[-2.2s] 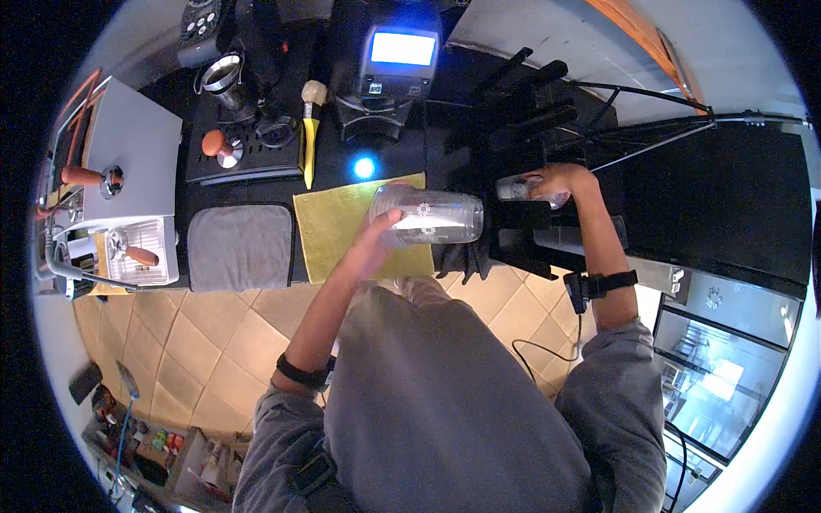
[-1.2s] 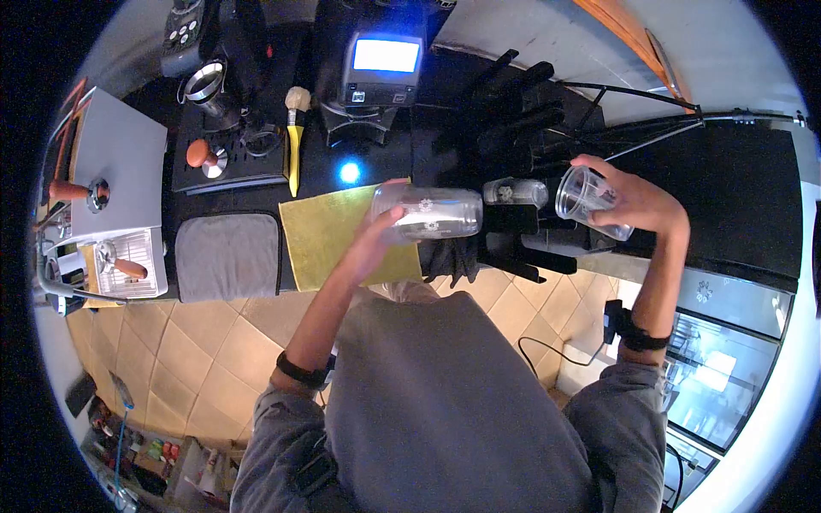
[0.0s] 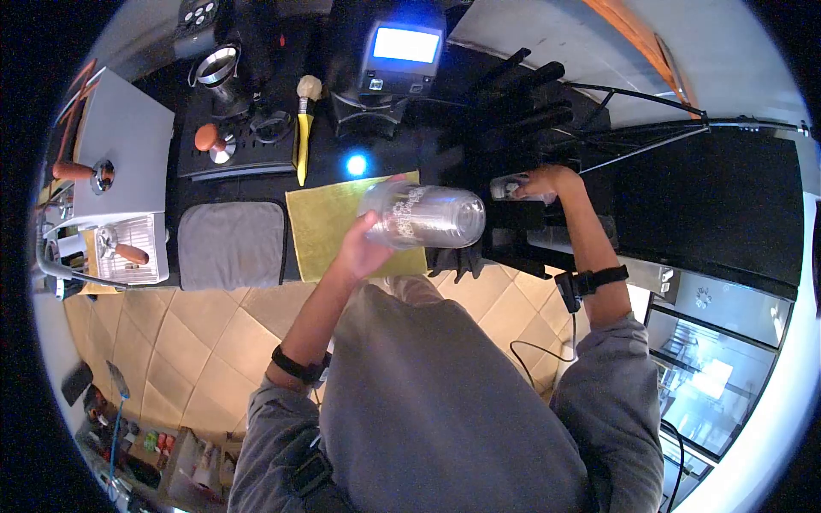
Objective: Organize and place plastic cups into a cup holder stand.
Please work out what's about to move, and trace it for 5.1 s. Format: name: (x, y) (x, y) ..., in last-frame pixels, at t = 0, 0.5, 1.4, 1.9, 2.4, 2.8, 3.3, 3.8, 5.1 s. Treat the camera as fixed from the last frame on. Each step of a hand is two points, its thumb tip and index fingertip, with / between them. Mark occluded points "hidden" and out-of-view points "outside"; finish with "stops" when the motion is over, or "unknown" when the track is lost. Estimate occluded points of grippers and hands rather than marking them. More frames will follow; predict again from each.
stack of clear plastic cups: (423, 215) (418, 210) (370, 255) (306, 407) (259, 501) outside outside outside outside
clear plastic cup: (526, 187) (536, 190) (410, 250) hidden hidden hidden hidden hidden hidden
left hand: (368, 213)/(402, 185) (370, 209)/(395, 184) (361, 250)/(369, 201) (290, 409)/(300, 362) (266, 502)/(249, 480) outside outside outside outside
right hand: (514, 196)/(524, 184) (530, 201)/(537, 186) (415, 274)/(383, 199) (334, 389)/(299, 342) (276, 502)/(240, 477) outside outside outside (161, 494)/(159, 489)

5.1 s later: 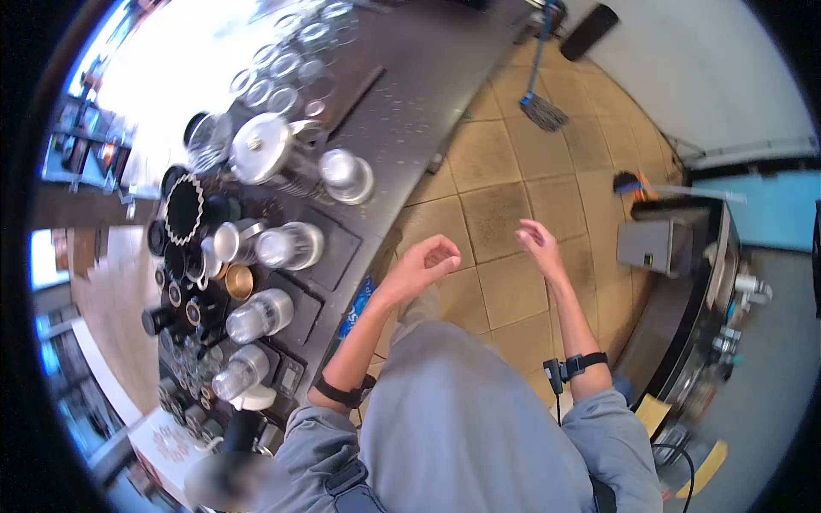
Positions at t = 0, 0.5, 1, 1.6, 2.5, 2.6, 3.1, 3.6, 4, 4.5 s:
left hand: (459, 264)/(457, 260) (574, 396)/(574, 392) (534, 403)/(530, 397) (527, 503)/(526, 501) outside outside outside outside outside outside
right hand: (521, 232)/(520, 221) (517, 422)/(517, 418) (478, 492)/(474, 488) (433, 511)/(432, 507) outside outside outside outside outside outside

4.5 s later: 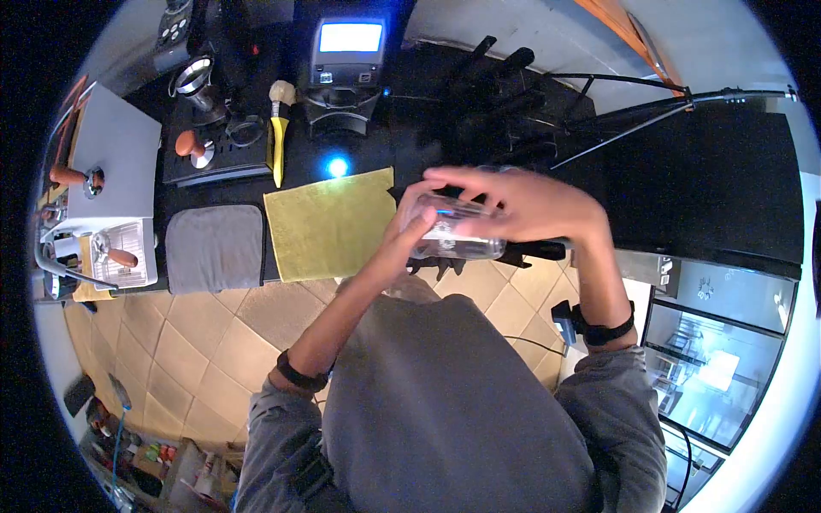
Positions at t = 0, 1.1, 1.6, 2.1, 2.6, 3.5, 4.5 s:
stack of clear plastic cups: (457, 227) (386, 221) (398, 214) (428, 231) (378, 221) (376, 220) (430, 222)
clear plastic cup: hidden (499, 176) (573, 174) (449, 233) hidden hidden hidden
clear plastic cup: hidden hidden (491, 177) (491, 177) (492, 177) (501, 179) (484, 225)
left hand: (435, 209)/(439, 187) (344, 206)/(363, 192) (359, 196)/(374, 182) (418, 216)/(422, 195) (349, 218)/(356, 195) (349, 216)/(351, 194) (413, 217)/(414, 184)
right hand: (458, 234)/(434, 172) (494, 190)/(481, 182) (579, 203)/(553, 140) (445, 266)/(407, 191) (501, 173)/(498, 165) (491, 192)/(500, 184) (497, 258)/(457, 189)

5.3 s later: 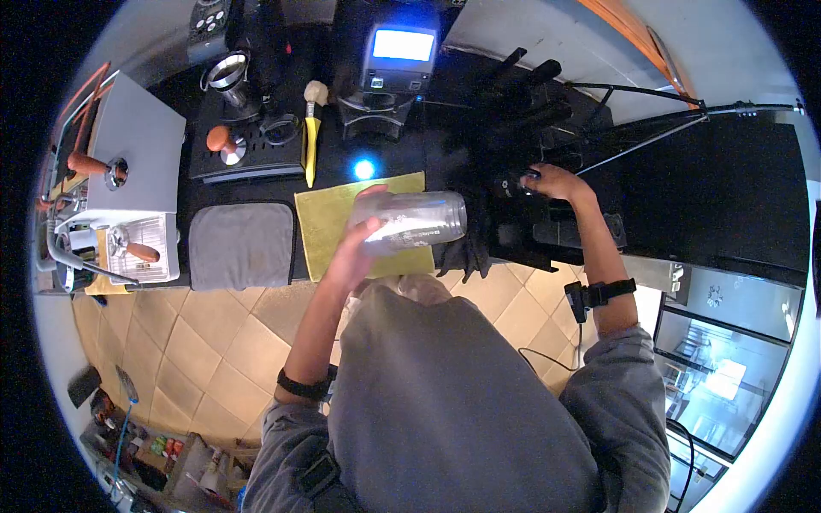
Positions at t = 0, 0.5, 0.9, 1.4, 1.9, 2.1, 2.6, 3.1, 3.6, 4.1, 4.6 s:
stack of clear plastic cups: (413, 221) (405, 226) (444, 236) (409, 327) outside outside outside outside outside outside outside
clear plastic cup: (520, 183) (595, 184) (484, 233) hidden hidden hidden hidden hidden hidden hidden hidden
left hand: (375, 221)/(384, 189) (378, 226)/(381, 193) (418, 234)/(417, 193) (406, 338)/(347, 278) (392, 500)/(327, 492) outside outside outside outside outside outside
right hand: (520, 182)/(533, 166) (603, 195)/(605, 169) (495, 260)/(491, 203) (436, 280)/(424, 236) (378, 469)/(340, 449) outside/(318, 504) outside outside outside outside outside

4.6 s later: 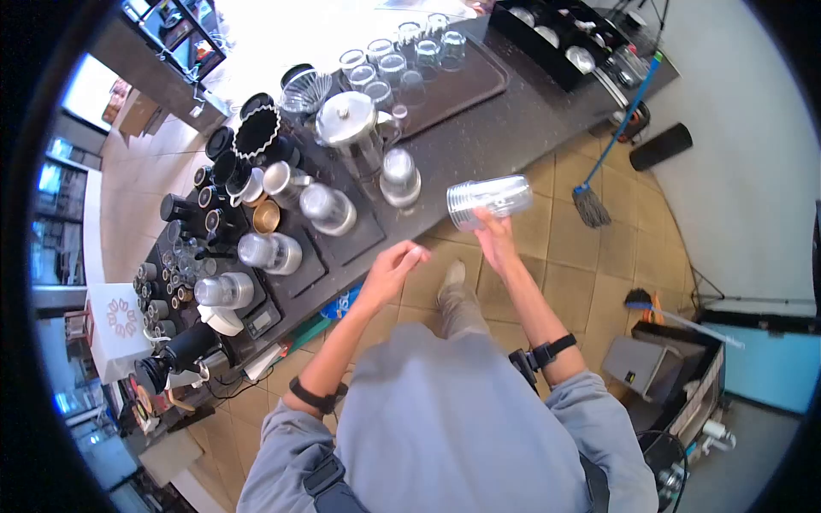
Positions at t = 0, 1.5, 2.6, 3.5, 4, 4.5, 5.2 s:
stack of clear plastic cups: (489, 201) (442, 150) stops
left hand: (417, 254)/(423, 261) (409, 303)/(422, 297) outside outside outside outside outside
right hand: (478, 214)/(481, 195) (510, 375)/(509, 372) (336, 502)/(337, 499) outside outside outside outside

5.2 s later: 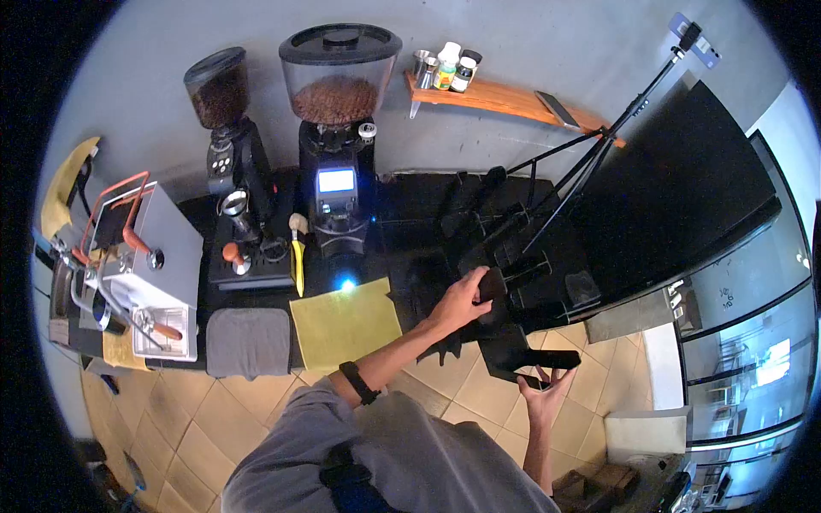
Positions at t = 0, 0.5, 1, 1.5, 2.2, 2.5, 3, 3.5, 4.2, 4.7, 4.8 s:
black cup holder stand: (498, 282) (499, 386) (289, 485) outside hidden hidden hidden hidden hidden hidden hidden
left hand: (489, 303)/(485, 268) (505, 424)/(504, 394) outside unknown
right hand: (518, 379)/(578, 358) (539, 454)/(578, 426) (420, 512)/(440, 468) outside/(187, 503) unknown

